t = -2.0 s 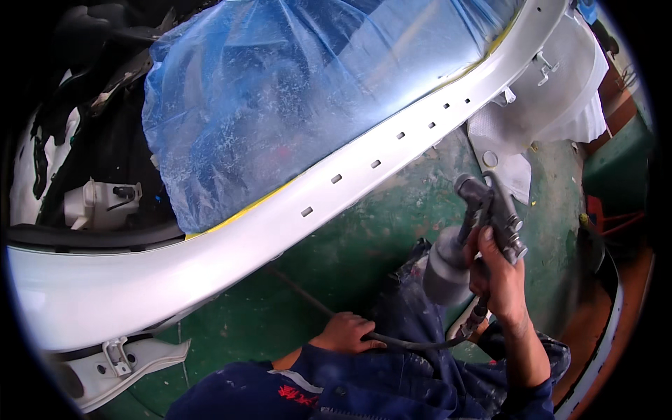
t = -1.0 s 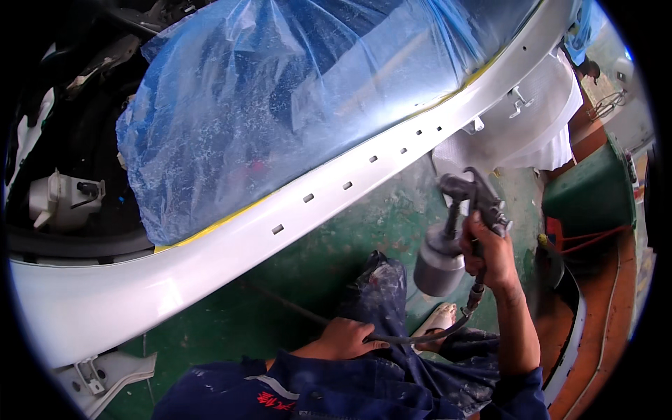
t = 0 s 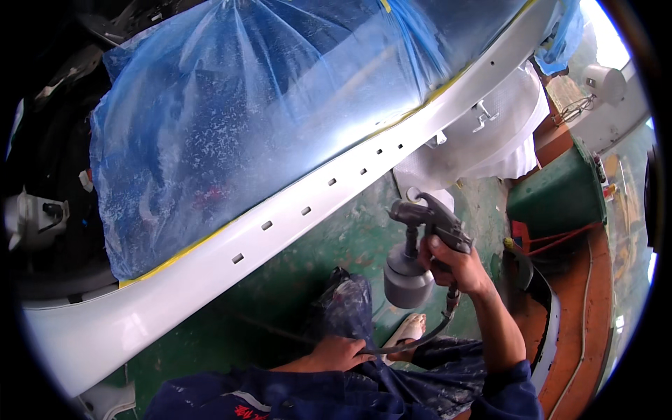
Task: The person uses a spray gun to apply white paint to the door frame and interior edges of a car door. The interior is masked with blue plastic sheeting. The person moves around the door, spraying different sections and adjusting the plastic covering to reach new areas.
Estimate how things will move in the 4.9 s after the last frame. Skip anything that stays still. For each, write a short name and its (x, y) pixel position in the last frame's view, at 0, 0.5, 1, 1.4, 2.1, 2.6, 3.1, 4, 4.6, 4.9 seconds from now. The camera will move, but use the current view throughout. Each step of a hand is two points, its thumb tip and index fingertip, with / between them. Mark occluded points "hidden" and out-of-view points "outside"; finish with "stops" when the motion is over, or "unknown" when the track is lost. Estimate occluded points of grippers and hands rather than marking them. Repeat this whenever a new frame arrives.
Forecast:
silver spray gun with paint cup: (418, 241) (457, 200) (453, 187) (445, 196) (465, 197) (454, 180) (454, 195) (493, 136) (512, 129) (522, 120)
grey air hose: (373, 352) (370, 331) (378, 329) (384, 330) (376, 321) (379, 323) (402, 325) (489, 266) (503, 265) (489, 270)
left hand: (372, 358)/(356, 351) (358, 340)/(350, 333) (373, 339)/(365, 333) (372, 340)/(364, 334) (354, 334)/(347, 327) (353, 337)/(342, 331) (351, 344)/(339, 337) (456, 304)/(443, 305) (469, 298)/(457, 299) (447, 290)/(436, 289)
right hand: (434, 233)/(429, 251) (461, 190)/(459, 209) (460, 170)/(460, 188) (445, 190)/(445, 204) (475, 190)/(464, 201) (452, 175)/(451, 187) (451, 195)/(454, 196) (484, 167)/(491, 151) (505, 154)/(511, 139) (511, 141)/(518, 130)

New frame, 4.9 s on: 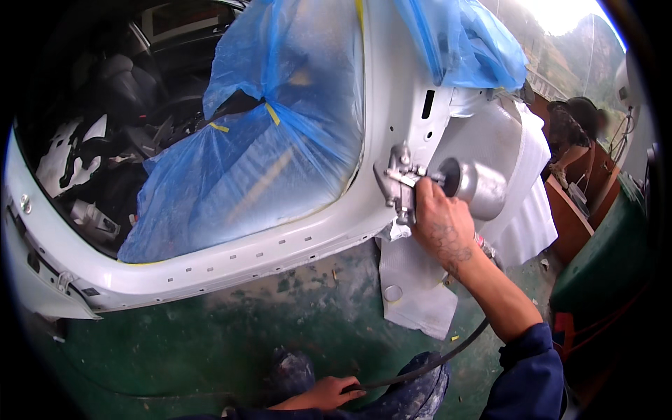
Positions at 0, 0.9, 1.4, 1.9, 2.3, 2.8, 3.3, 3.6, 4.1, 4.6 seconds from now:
silver spray gun with paint cup: (433, 183) (439, 205) (439, 269) (467, 238) (455, 204) (467, 211) (481, 204) (426, 263) (450, 247) (484, 204)
grey air hose: (388, 383) (344, 389) (345, 405) (346, 387) (344, 374) (354, 376) (366, 377) (347, 396) (343, 398) (353, 381)
left hand: (362, 394)/(356, 389) (316, 394)/(314, 387) (304, 401)/(305, 393) (276, 396)/(269, 385) (269, 395)/(261, 388) (276, 393)/(265, 388) (311, 393)/(298, 390) (337, 399)/(325, 393) (314, 395)/(302, 388) (297, 390)/(287, 383)
right hand: (419, 216)/(426, 198) (427, 228)/(431, 216) (441, 250)/(436, 257) (491, 212)/(475, 224) (497, 185)/(482, 195) (492, 195)/(474, 207) (480, 195)/(477, 202) (430, 280)/(433, 266) (457, 233)/(451, 240) (492, 192)/(485, 203)

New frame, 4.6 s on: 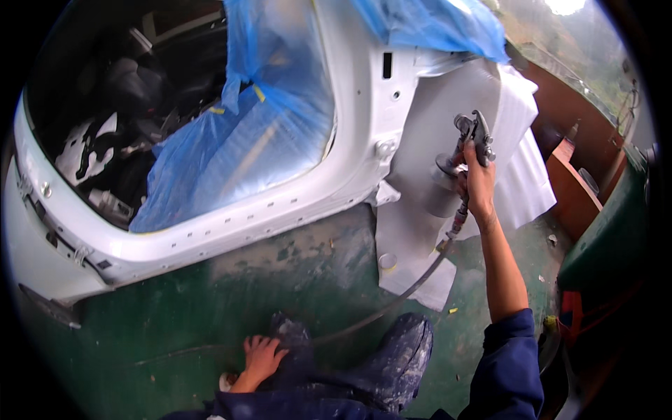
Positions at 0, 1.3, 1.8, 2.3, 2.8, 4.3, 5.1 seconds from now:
silver spray gun with paint cup: (460, 157) (327, 276) (252, 301) (185, 280) (174, 276) (211, 305) (177, 271)
grey air hose: (331, 337) (217, 358) (164, 341) (146, 339) (151, 336) (178, 335) (174, 343)
left hand: (289, 352)/(281, 345) (164, 337)/(159, 327) (128, 315)/(128, 312) (141, 310)/(144, 311) (147, 316)/(148, 316) (156, 326)/(154, 324) (170, 340)/(169, 336)
right hand: (466, 145)/(462, 158) (352, 253)/(338, 262) (272, 273)/(263, 282) (198, 262)/(194, 273) (178, 260)/(180, 272) (206, 300)/(213, 304) (176, 247)/(182, 264)

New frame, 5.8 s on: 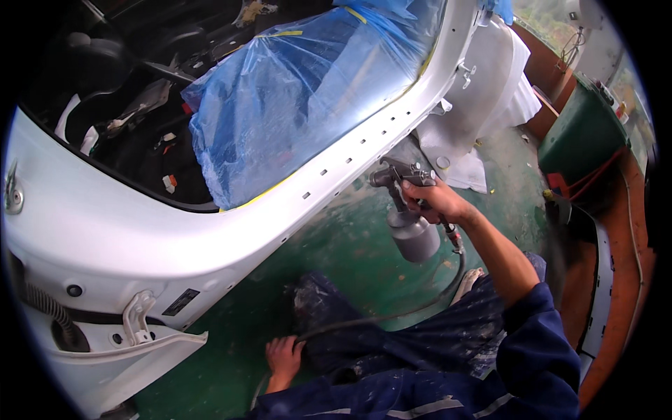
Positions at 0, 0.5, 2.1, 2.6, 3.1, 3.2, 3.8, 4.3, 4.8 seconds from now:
silver spray gun with paint cup: (405, 206) (452, 214) (394, 243) (393, 245) (386, 250) (381, 248) (398, 221) (439, 218) (430, 211)
grey air hose: (368, 320) (346, 312) (310, 313) (301, 311) (298, 322) (321, 330) (359, 317) (360, 298) (401, 288)
left hand: (302, 344)/(295, 341) (282, 336)/(271, 329) (330, 366)/(300, 356) (327, 367)/(299, 353) (326, 368)/(295, 354) (326, 367)/(294, 353) (317, 363)/(293, 346) (313, 352)/(301, 344) (355, 333)/(340, 321)
right hand: (404, 180)/(408, 195) (458, 189)/(455, 200) (391, 239)/(391, 245) (414, 215)/(397, 229) (387, 226)/(384, 242) (378, 230)/(382, 247) (400, 203)/(401, 217) (442, 196)/(436, 207) (429, 203)/(428, 217)

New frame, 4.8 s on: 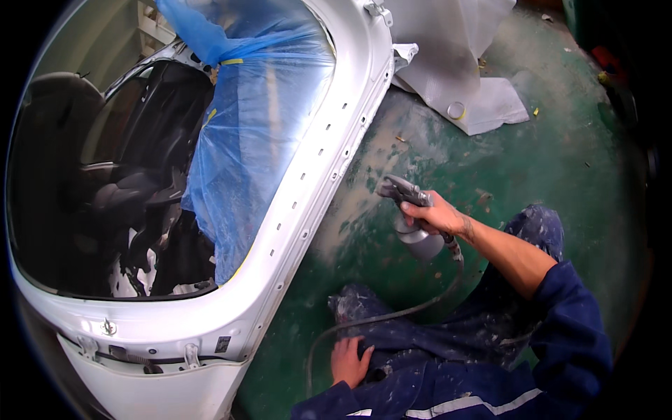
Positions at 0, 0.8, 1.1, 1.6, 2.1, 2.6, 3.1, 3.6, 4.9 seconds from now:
silver spray gun with paint cup: (411, 213) (396, 180) (376, 213) (423, 140) (433, 129) (413, 163) (450, 170) (461, 188) (460, 332)
grey air hose: (378, 318) (377, 281) (380, 279) (392, 258) (386, 255) (388, 268) (385, 271) (383, 296) (316, 306)
blue plastic sheet with yellow tape: (254, 147) (254, 147) (254, 147) (254, 147) (254, 147) (254, 147) (254, 147) (254, 147) (289, 178)
left hand: (372, 350)/(360, 339) (366, 339)/(350, 326) (366, 341)/(352, 327) unknown
right hand: (403, 206)/(413, 220) (390, 184)/(397, 187) (374, 216)/(376, 220) (418, 126)/(420, 142) (425, 118)/(426, 129) (408, 140)/(416, 155) (440, 142)/(444, 157) (454, 167)/(456, 178) (466, 321)/(469, 322)

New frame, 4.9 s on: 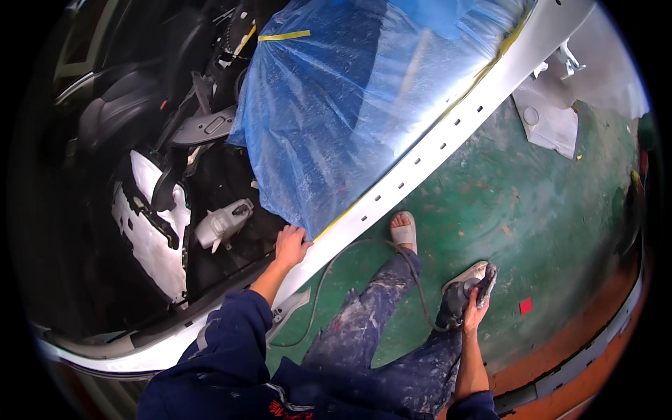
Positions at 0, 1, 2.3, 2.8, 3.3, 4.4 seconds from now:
silver spray gun with paint cup: (470, 294) (473, 295) (470, 287) (467, 286) (447, 289) (470, 307)
grey air hose: (368, 240) (374, 241) (399, 242) (400, 241) (392, 241) (425, 296)
blue plastic sheet with yellow tape: (352, 100) (354, 85) (407, 5) outside outside (373, 3)
left hand: (309, 243)/(302, 238) (284, 154)/(294, 156) (434, 45)/(445, 39) outside (404, 18)/outside (441, 213)/(457, 187)
right hand: (477, 290)/(477, 289) (480, 293)/(480, 292) (465, 289)/(472, 284) (459, 291)/(465, 285) (436, 302)/(446, 293) (462, 322)/(470, 308)

